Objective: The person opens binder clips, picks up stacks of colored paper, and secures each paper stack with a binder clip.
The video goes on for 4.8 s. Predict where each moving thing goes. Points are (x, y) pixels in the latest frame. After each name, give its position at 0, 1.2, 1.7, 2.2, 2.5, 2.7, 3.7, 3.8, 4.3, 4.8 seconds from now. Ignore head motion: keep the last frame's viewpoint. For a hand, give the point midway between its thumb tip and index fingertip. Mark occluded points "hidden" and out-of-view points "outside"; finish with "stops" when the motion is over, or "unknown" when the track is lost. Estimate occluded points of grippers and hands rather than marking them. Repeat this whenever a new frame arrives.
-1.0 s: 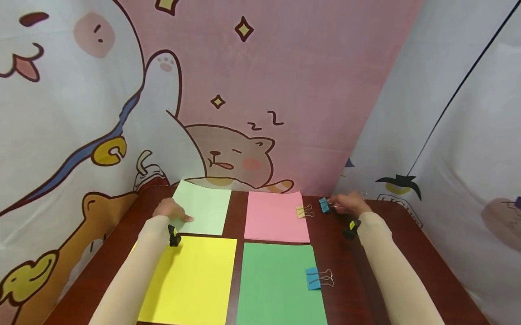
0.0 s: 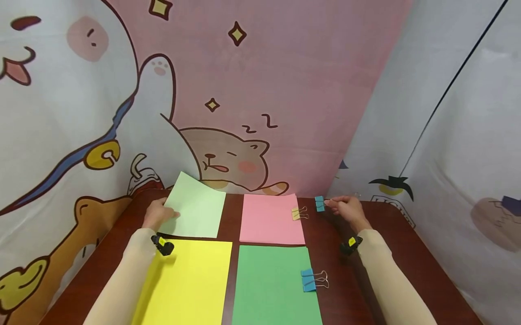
pale green paper stack: (194, 209) (202, 195) (211, 193) (222, 192) (229, 193) (232, 194) (244, 197) (245, 197) (248, 199) (249, 199)
small blue binder clip: (320, 204) (318, 201) (316, 200) (312, 199) (307, 198) (305, 197) (293, 200) (291, 201) (286, 200) (282, 200)
left hand: (178, 208) (187, 196) (196, 195) (207, 194) (214, 195) (217, 195) (229, 199) (230, 199) stops
right hand: (335, 201) (336, 200) (333, 199) (329, 198) (325, 197) (322, 197) (310, 199) (309, 200) (304, 200) (299, 200)

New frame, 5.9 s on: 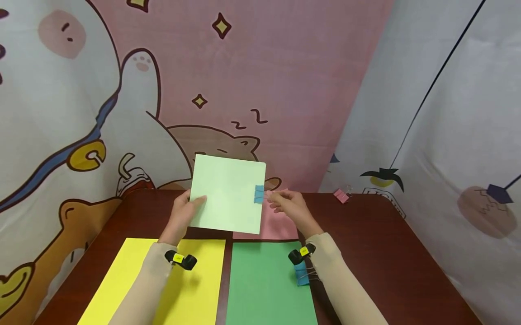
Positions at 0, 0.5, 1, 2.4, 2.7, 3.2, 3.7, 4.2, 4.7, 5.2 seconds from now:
pale green paper stack: (228, 193) (210, 195) (197, 203) (192, 214) stops
small blue binder clip: (259, 194) (240, 195) (227, 201) (218, 209) stops
left hand: (208, 193) (192, 195) (180, 201) (172, 216) (171, 218) (173, 214) (173, 206) (172, 212) (167, 230) (152, 249)
right hand: (273, 195) (254, 193) (240, 199) (231, 209) (229, 208) (231, 204) (245, 194) (270, 192) (301, 189) (325, 188)

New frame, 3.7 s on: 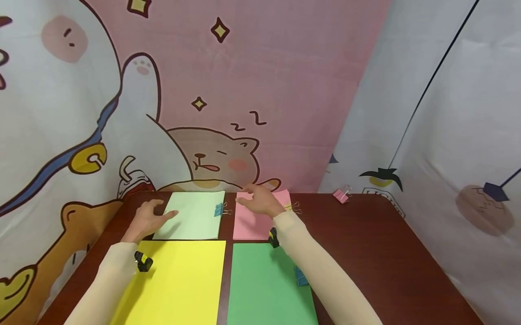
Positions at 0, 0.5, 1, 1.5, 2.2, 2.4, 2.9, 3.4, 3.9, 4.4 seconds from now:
left hand: (174, 207) (173, 214) (168, 231) (153, 251) (137, 273) (136, 275) (137, 276) (133, 273) stops
right hand: (245, 195) (269, 192) (300, 190) (324, 188) (347, 186) (350, 187) (353, 192) stops

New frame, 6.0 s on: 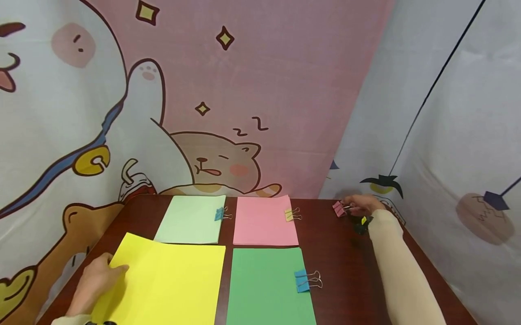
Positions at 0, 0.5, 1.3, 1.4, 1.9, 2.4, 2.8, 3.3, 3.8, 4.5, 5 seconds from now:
yellow paper stack: (164, 283) (163, 278) (164, 268) (166, 265) (169, 255) (179, 246) (190, 237) (203, 228) (208, 224) (217, 224) (219, 223)
pink binder clip: (339, 209) (337, 204) (332, 206) (331, 205) (328, 206) (326, 205) (322, 207) (315, 208) (308, 210) (299, 212) (291, 213)
left hand: (123, 268) (128, 256) (125, 242) (127, 240) (130, 232) (139, 224) (151, 215) (164, 208) (169, 205) (178, 205) (180, 205)
right hand: (351, 203) (357, 199) (351, 203) (350, 203) (348, 203) (346, 203) (343, 204) (335, 205) (326, 207) (316, 208) (310, 211)

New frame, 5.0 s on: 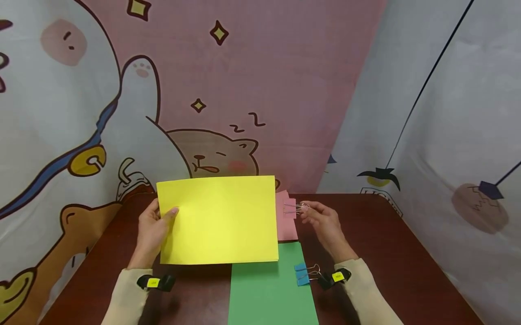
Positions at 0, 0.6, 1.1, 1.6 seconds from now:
pink binder clip: (290, 209) (284, 212) stops
right hand: (308, 206) (302, 210) (298, 212) (297, 212)

